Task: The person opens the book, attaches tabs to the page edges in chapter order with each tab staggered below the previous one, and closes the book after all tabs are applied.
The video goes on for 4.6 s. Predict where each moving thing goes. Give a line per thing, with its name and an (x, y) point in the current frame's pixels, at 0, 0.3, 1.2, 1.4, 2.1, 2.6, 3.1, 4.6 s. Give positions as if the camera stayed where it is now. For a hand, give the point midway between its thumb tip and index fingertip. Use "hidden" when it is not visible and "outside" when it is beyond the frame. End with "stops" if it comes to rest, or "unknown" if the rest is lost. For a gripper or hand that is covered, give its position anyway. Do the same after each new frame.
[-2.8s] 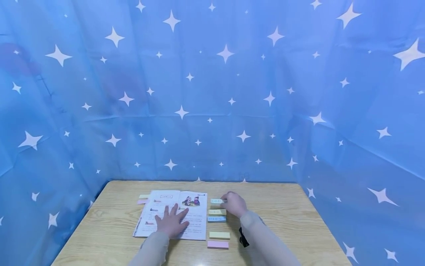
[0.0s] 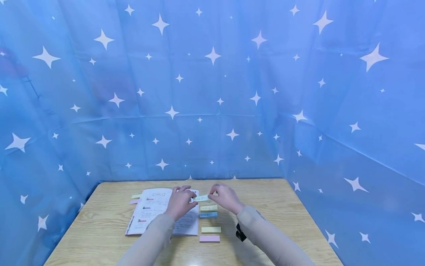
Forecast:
pale green sticky note pad: (202, 199) (202, 200) (210, 230) (212, 244) stops
pale green sticky tab with writing: (203, 198) (203, 198) (208, 191) (208, 193) (208, 195) (204, 199) (201, 204) (202, 206)
left hand: (202, 201) (201, 201) (208, 232) (210, 245) (208, 249) (200, 211) stops
right hand: (214, 196) (213, 197) (222, 192) (223, 193) (221, 196) (215, 200) (213, 204) (213, 200)

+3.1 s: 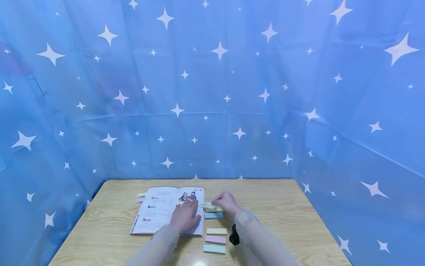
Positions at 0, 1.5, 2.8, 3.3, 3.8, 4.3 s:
right hand: (218, 205) (219, 201) (202, 242) stops

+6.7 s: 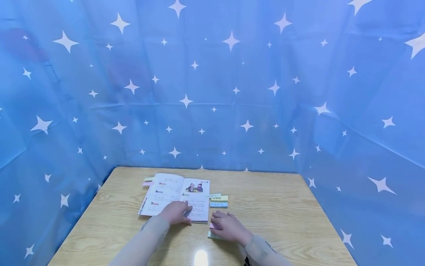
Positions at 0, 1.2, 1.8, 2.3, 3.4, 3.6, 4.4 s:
pale green sticky tab with writing: (214, 196) (214, 196) (214, 196) hidden hidden (213, 184) (213, 183)
left hand: (197, 216) (196, 211) (196, 212) (198, 198) (202, 212) (200, 218) (199, 214)
right hand: (215, 226) (210, 229) (213, 231) (207, 223) (209, 224) (211, 225) (214, 224)

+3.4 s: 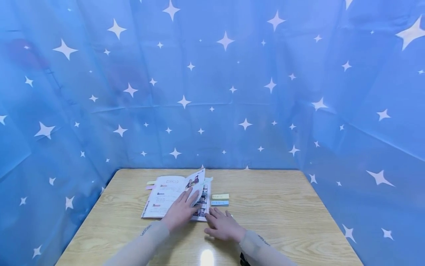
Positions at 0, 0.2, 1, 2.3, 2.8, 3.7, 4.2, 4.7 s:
pale green sticky tab with writing: hidden (213, 183) (213, 182) (147, 192) (147, 192) (147, 192) (147, 192) (147, 184)
left hand: (202, 210) (201, 216) (200, 212) (192, 207) (196, 210) (195, 212) (195, 213) (197, 206)

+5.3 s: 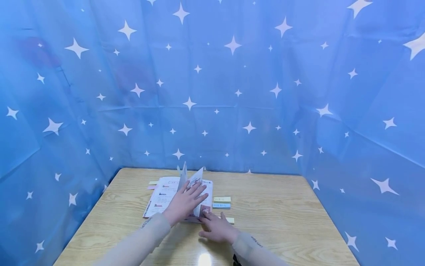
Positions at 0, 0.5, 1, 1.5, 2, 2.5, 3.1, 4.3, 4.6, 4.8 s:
pale green sticky tab with writing: (179, 170) (179, 170) (157, 174) (150, 190) stops
left hand: (205, 200) (191, 200) (188, 205) (187, 204) (184, 200) stops
right hand: (204, 226) (200, 228) (201, 229) (203, 226) (203, 225) (196, 220) (185, 211) (184, 207) (184, 203) (184, 202)

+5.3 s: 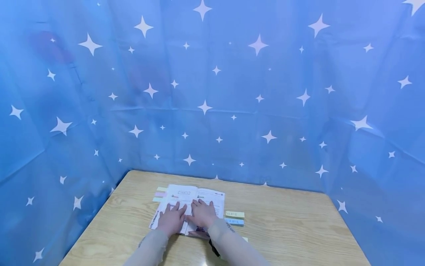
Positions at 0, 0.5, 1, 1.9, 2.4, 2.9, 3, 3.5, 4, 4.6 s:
right hand: (194, 211) (194, 204) (196, 199) (198, 196) (195, 208) (192, 222) (191, 226) (187, 241) (193, 244) (197, 249)

